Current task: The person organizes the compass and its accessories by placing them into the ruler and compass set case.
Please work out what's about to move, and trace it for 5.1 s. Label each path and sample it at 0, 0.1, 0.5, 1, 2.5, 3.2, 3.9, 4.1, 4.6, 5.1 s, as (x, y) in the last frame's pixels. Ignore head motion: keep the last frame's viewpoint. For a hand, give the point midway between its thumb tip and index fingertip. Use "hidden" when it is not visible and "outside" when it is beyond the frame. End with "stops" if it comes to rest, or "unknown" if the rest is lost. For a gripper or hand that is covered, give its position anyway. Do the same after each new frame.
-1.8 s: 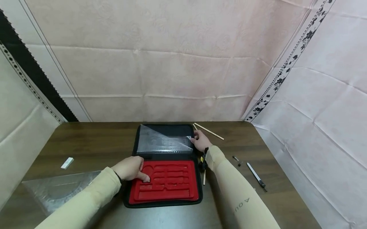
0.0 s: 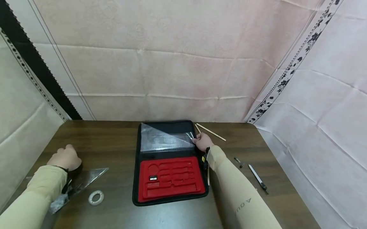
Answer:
white eraser: hidden hidden (84, 154) hidden (155, 182) (155, 184) (156, 184) (159, 184) (152, 182) (154, 184)
left hand: (71, 155) (72, 154) (81, 155) unknown

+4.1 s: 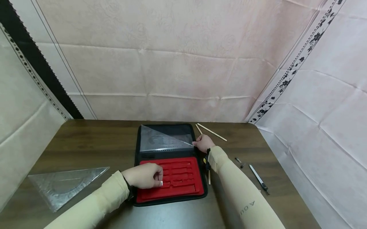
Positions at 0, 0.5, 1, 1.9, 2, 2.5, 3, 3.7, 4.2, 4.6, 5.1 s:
black compass set case with red tray: (168, 162) (168, 161) (168, 162) (168, 162) (168, 162) (168, 162) (168, 162) (168, 162) (168, 162) (168, 161) (162, 166)
white eraser: (160, 183) (152, 183) (153, 185) (152, 186) (152, 186) (151, 193) stops
clear set square with protractor cutout: (63, 184) (63, 184) (63, 184) (63, 184) (63, 184) (63, 184) (69, 181) (73, 179) (96, 154) (112, 140) (147, 155)
left hand: (158, 184) (151, 184) (152, 184) (148, 182) (147, 181) (135, 177) unknown

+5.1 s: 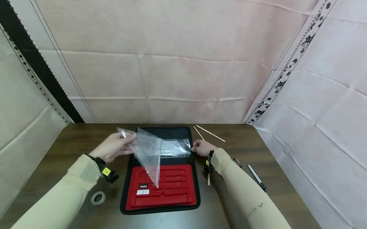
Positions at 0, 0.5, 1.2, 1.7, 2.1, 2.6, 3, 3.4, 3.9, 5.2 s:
black compass set case with red tray: (162, 167) (162, 168) (162, 169) (162, 169) (163, 167) (164, 175) (163, 175) (164, 175) (164, 175) (165, 178)
clear set square with protractor cutout: (147, 151) (160, 150) (166, 148) (182, 130) (185, 120) (180, 113) (172, 128) (165, 139) (160, 142) (159, 153)
left hand: (134, 137) (143, 141) (144, 144) (136, 153) (136, 157) (137, 161) (137, 162) (137, 161) (137, 161) (141, 167)

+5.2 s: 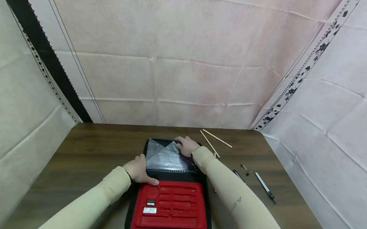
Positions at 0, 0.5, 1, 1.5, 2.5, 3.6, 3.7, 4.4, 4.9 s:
black compass set case with red tray: (171, 182) (172, 183) (172, 183) (171, 183) (171, 184) (172, 169) stops
clear set square with protractor cutout: (171, 158) (170, 158) (172, 161) (171, 161) (177, 151) stops
left hand: (149, 169) (149, 171) (149, 172) (149, 172) (148, 171) (143, 152) (143, 152) (141, 161) (117, 193)
right hand: (174, 142) (176, 142) (177, 145) (179, 148) (197, 146) (198, 141) (198, 141) (201, 149) (201, 151)

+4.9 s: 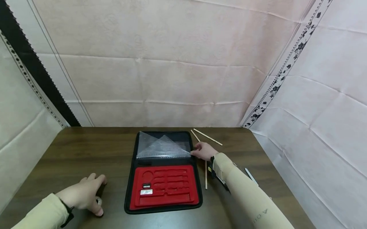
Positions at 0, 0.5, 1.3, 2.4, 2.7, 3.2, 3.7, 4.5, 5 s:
small roll of tape: (97, 202) (100, 199) (148, 171) (151, 174) (153, 173) stops
left hand: (106, 196) (102, 200) (150, 173) (151, 177) (151, 176) (150, 175) (150, 177) (141, 175) (142, 176)

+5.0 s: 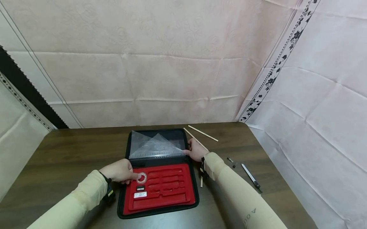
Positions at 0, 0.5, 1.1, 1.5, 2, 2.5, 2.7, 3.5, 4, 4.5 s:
black compass set case with red tray: (158, 169) (159, 169) (158, 169) (159, 169) (152, 164) (154, 159) stops
small roll of tape: (141, 178) (142, 177) (131, 176) stops
left hand: (134, 179) (136, 179) (124, 161) (125, 161) (121, 157) (123, 152) (123, 151) (122, 157) stops
right hand: (185, 147) (185, 147) (185, 148) (186, 149) (183, 149) (183, 148) (183, 147) (185, 150) (197, 141) (199, 141)

